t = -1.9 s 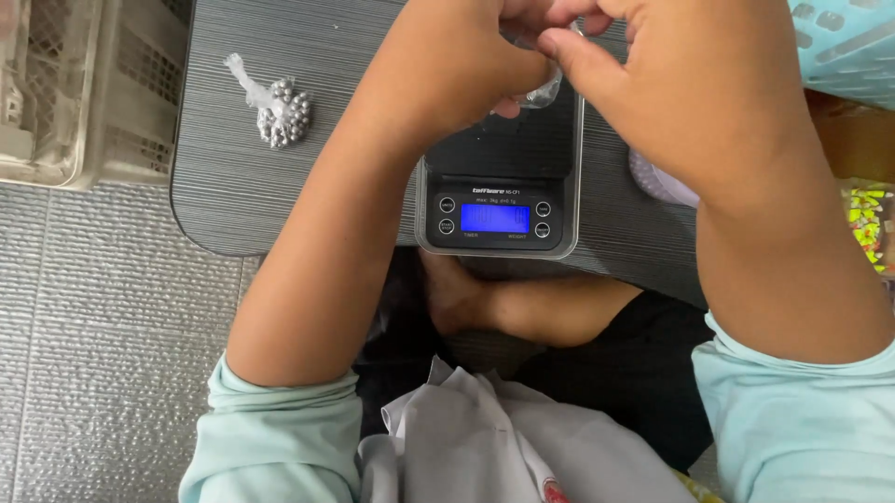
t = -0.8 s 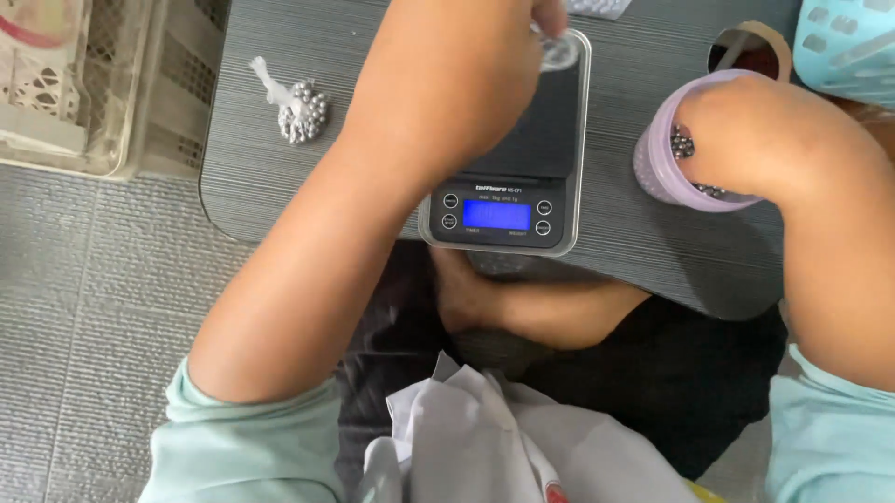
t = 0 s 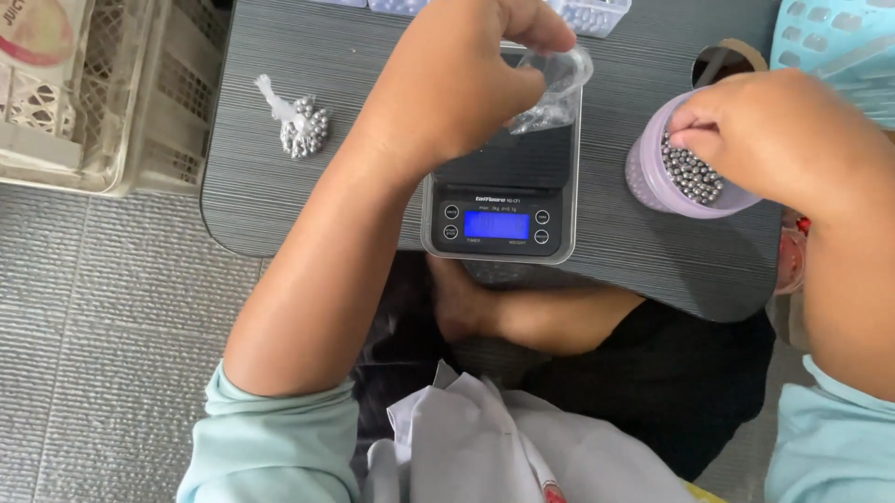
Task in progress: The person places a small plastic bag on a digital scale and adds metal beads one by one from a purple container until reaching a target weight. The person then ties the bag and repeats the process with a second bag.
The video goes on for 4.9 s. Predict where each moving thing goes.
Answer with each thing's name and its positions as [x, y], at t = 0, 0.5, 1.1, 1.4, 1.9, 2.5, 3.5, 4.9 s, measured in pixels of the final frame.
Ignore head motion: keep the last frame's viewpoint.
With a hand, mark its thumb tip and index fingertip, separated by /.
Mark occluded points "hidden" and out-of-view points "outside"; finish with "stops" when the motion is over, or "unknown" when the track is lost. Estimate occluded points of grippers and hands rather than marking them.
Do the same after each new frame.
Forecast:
small clear open plastic bag of beads: [552, 92] [541, 94] [534, 87] [536, 86] [534, 88] [535, 80] [549, 62] [530, 96]
left hand: [511, 85]/[566, 48] [508, 77]/[556, 54] [500, 71]/[543, 41] [504, 72]/[526, 56] [508, 66]/[530, 42] [502, 68]/[525, 63] [553, 136]/[560, 53] [495, 129]/[497, 89]
right hand: [686, 133]/[685, 146] [609, 57]/[598, 48] [577, 50]/[587, 57] [589, 61]/[594, 48] [559, 44]/[575, 41] [678, 48]/[677, 61] outside [675, 76]/[678, 68]

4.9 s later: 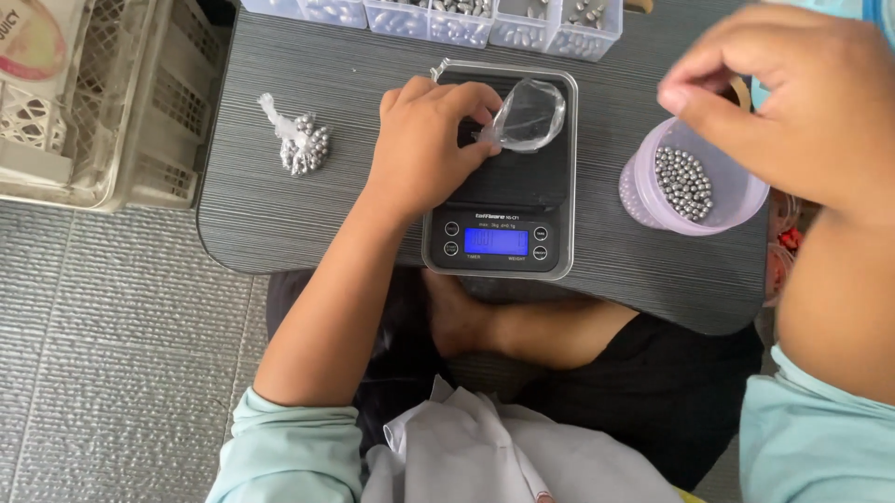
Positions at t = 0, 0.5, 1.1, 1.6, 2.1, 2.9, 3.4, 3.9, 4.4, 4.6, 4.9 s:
small clear open plastic bag of beads: [526, 117] [537, 94] [545, 101] [553, 107] [549, 114] [556, 113] [554, 108] [549, 109] [527, 123] stops
left hand: [491, 148]/[494, 110] [483, 139]/[475, 118] unknown
right hand: [666, 102]/[668, 94] [678, 193]/[677, 197] [667, 172]/[673, 188] [714, 120]/[710, 104] [585, 64]/[580, 49] [607, 23]/[624, 25] [568, 38]/[570, 28] [627, 16]/[624, 20] [682, 181]/[675, 183] [674, 188]/[661, 186] [671, 184]/[665, 194]

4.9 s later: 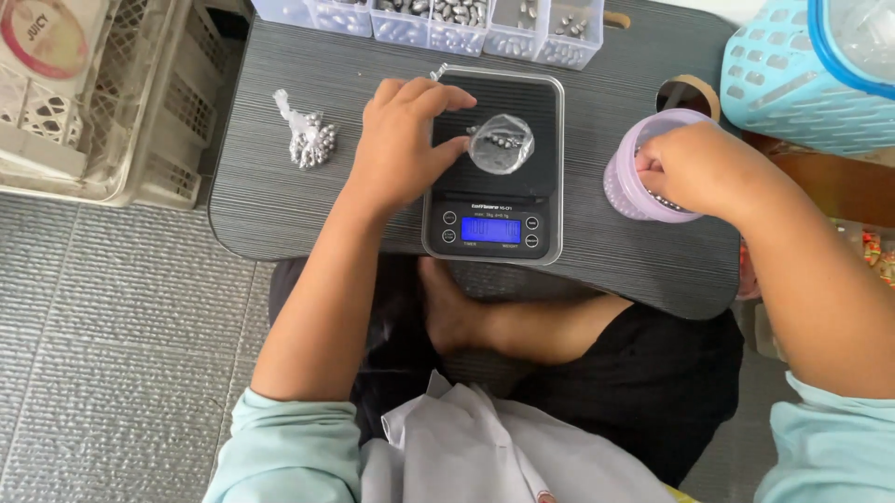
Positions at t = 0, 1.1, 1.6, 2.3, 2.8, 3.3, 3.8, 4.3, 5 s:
small clear open plastic bag of beads: [501, 142] [520, 97] [520, 90] [521, 92] [515, 99] [508, 100] [506, 85] [524, 113] [519, 99]
left hand: [467, 143]/[469, 106] [480, 135]/[477, 120] [476, 134]/[473, 127] [475, 135]/[471, 127] [472, 137]/[469, 133] [472, 141]/[470, 114] [474, 130]/[471, 121] [492, 134]/[494, 122] [483, 121]/[482, 115]
right hand: [651, 178]/[646, 188] [568, 52]/[556, 39] [646, 49]/[651, 35] [581, 19]/[589, 23] [535, 58]/[538, 20] [522, 60]/[513, 58] [650, 124]/[646, 132] [657, 175]/[651, 187] [640, 82]/[639, 79]

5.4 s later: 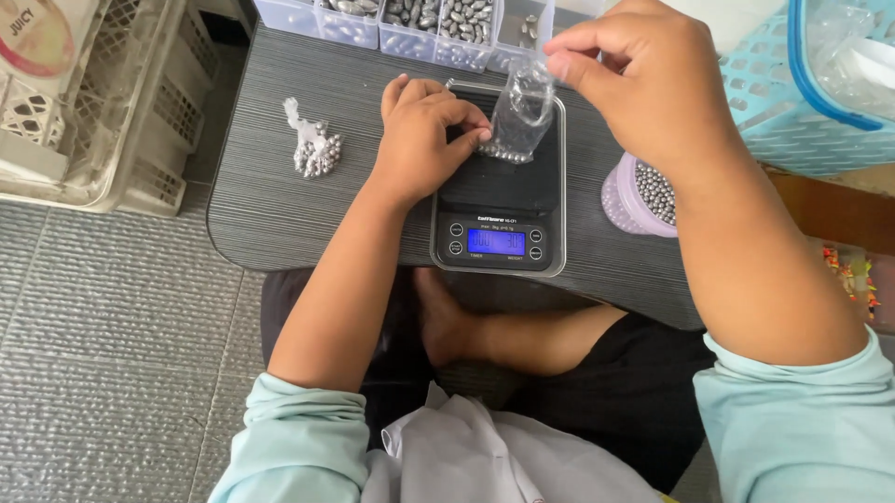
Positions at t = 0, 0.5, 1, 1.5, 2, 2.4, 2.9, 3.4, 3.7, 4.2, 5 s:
left hand: [486, 135]/[484, 131] [491, 137]/[489, 128] [492, 137]/[492, 126] [472, 117]/[472, 106] [467, 105]/[466, 101] [467, 106]/[466, 103] [483, 139]/[489, 120] [496, 146]/[499, 114] [496, 158]/[495, 133] [498, 157]/[495, 136] [501, 150]/[494, 146]
right hand: [558, 58]/[552, 48] [568, 72]/[567, 51] [664, 155]/[661, 154] [660, 186]/[663, 207] [660, 176]/[656, 186] [642, 81]/[640, 81] [571, 69]/[566, 63] [569, 29]/[564, 23] [577, 73]/[567, 60] [566, 75]/[552, 37] [649, 197]/[656, 200]

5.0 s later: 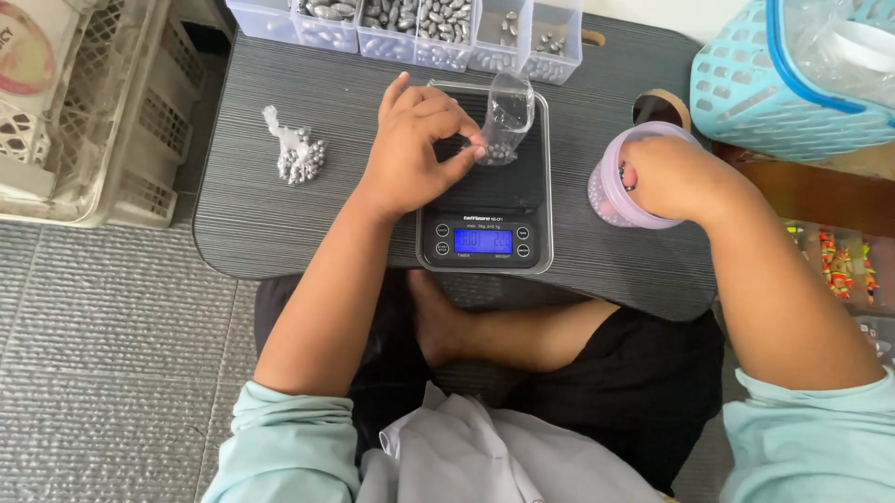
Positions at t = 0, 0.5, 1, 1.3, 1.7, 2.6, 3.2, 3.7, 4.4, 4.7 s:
pinch of metal beads: hidden hidden hidden hidden hidden hidden hidden hidden [634, 51] [580, 35]
left hand: [482, 151]/[475, 147] [469, 150]/[474, 139] [460, 151]/[472, 134] [465, 150]/[471, 138] [471, 152]/[470, 147] [473, 150]/[470, 149] [459, 153]/[471, 139] [460, 150]/[470, 138] stops
right hand: [634, 190]/[642, 193] [635, 178]/[626, 187] [642, 120]/[633, 106] [566, 62]/[556, 48] [554, 70]/[567, 74] [649, 104]/[648, 121] [645, 185]/[656, 199] [671, 165]/[660, 168] [631, 62]/[631, 50] [577, 48]/[574, 32]

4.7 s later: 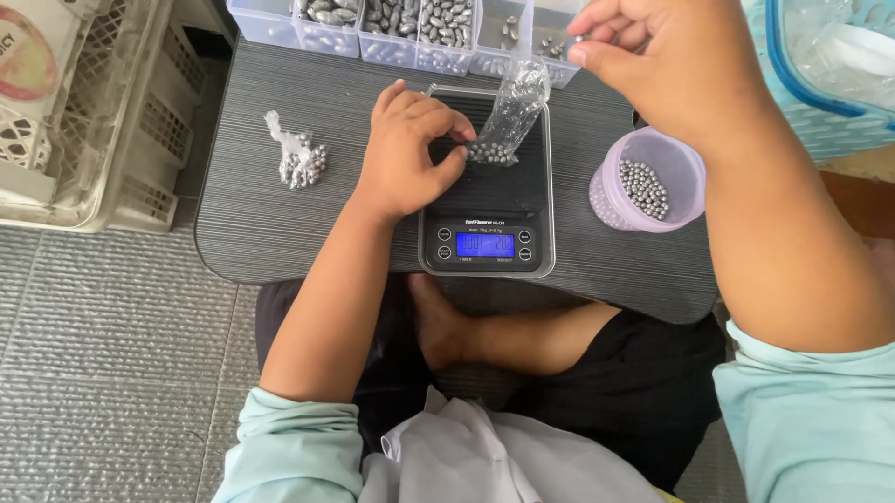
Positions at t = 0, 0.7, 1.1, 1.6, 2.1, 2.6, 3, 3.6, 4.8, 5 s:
left hand: [461, 150]/[469, 141] [462, 161]/[473, 152] [461, 162]/[472, 154] [462, 162]/[473, 155] [458, 160]/[470, 141] [439, 123]/[450, 125] outside [400, 266]/[431, 275] unknown
right hand: [577, 52]/[574, 36] [575, 38]/[579, 50] [556, 58]/[547, 52] [512, 91]/[512, 79] [539, 138]/[533, 119] [638, 192]/[627, 182] [650, 192]/[643, 206] [645, 197]/[626, 181] [684, 136]/[694, 114] [673, 130]/[684, 100]

